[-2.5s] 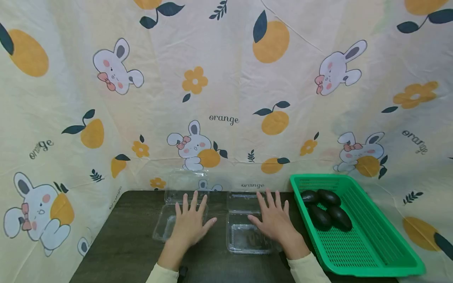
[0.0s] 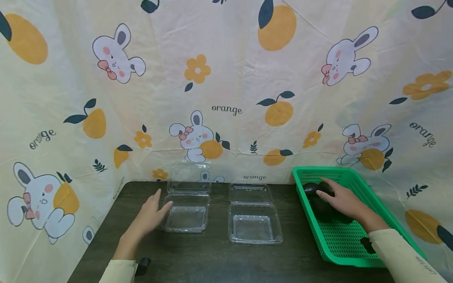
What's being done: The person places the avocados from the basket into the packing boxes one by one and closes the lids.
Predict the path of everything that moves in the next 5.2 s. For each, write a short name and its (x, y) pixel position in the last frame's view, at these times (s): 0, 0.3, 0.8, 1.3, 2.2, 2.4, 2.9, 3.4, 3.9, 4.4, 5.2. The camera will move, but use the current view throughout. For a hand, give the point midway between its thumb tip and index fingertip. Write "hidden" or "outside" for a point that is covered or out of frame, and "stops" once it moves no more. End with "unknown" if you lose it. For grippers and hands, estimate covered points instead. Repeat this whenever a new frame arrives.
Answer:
dark avocado: (320, 208) (320, 208) (320, 208) (319, 204) (318, 205) (318, 204) (316, 197) (314, 180) (293, 175) (267, 171) (221, 183)
left hand: (163, 196) (158, 199) (161, 209) (162, 212) stops
right hand: (318, 185) (324, 189) (323, 192) (316, 200) (315, 207) (314, 206) (315, 197) (311, 179) (289, 174) (263, 170) (218, 182)

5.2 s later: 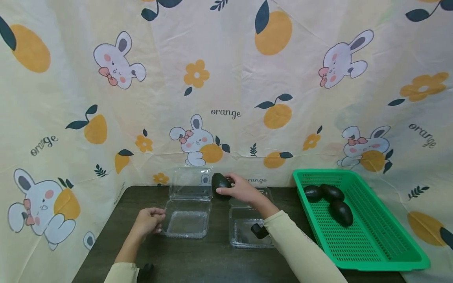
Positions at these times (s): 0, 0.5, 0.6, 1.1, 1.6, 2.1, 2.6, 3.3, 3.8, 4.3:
dark avocado: (221, 186) (201, 195) (198, 198) (190, 208) (182, 218) (180, 218) (177, 219) stops
right hand: (219, 185) (199, 192) (195, 195) (188, 205) (179, 217) (178, 217) (177, 217) (178, 218) (184, 206) (205, 189)

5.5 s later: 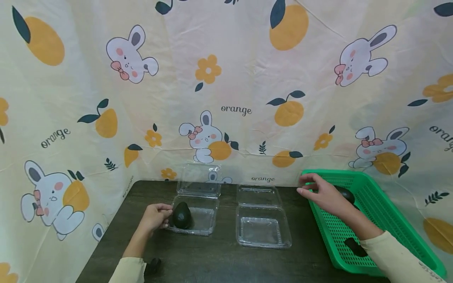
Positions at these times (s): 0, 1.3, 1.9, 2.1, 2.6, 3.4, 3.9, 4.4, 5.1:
dark avocado: hidden (351, 215) (352, 216) (351, 216) (352, 217) (342, 202) (325, 194) (302, 191) (259, 187)
right hand: (297, 184) (354, 205) (356, 208) (355, 210) (353, 211) (347, 192) (328, 186) (302, 185) (257, 183)

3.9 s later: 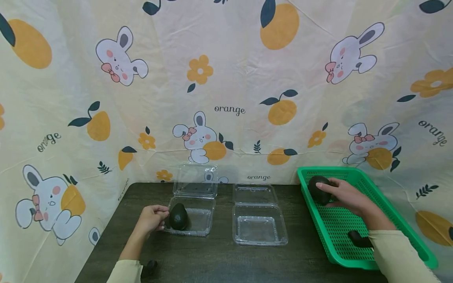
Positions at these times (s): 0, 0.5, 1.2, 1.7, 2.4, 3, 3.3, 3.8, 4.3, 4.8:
dark avocado: (320, 190) (297, 188) (255, 185) (225, 189) (199, 202) (196, 215) stops
right hand: (323, 183) (297, 182) (253, 182) (224, 185) (198, 201) (193, 212) (192, 216) (192, 217) (201, 204) (220, 184)

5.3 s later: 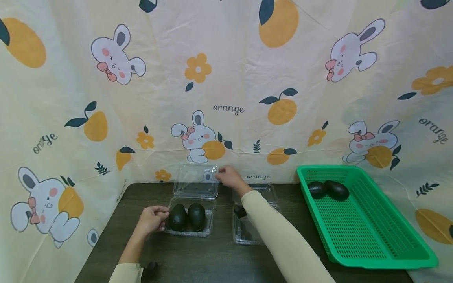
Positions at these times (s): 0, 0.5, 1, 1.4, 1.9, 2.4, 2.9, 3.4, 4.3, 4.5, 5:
clear plastic clamshell box: (193, 204) (193, 203) (191, 206) (189, 212) stops
left hand: (168, 214) (168, 214) (168, 213) (165, 211) (159, 210) (161, 222) stops
right hand: (216, 173) (213, 169) (209, 179) (208, 197) (206, 220) (206, 223) (214, 216) (211, 221) stops

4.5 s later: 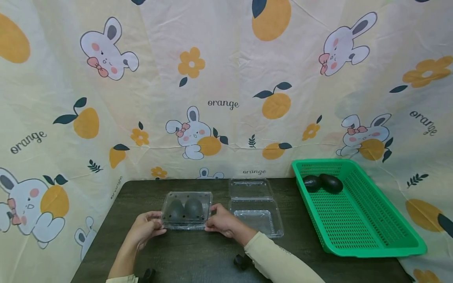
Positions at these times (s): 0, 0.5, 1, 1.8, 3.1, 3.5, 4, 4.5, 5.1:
left hand: (160, 220) (160, 219) (159, 215) (178, 188) (226, 203) (229, 208) (231, 211) stops
right hand: (206, 218) (206, 217) (210, 212) (240, 191) (310, 180) (320, 178) (327, 177) (330, 177) (331, 180)

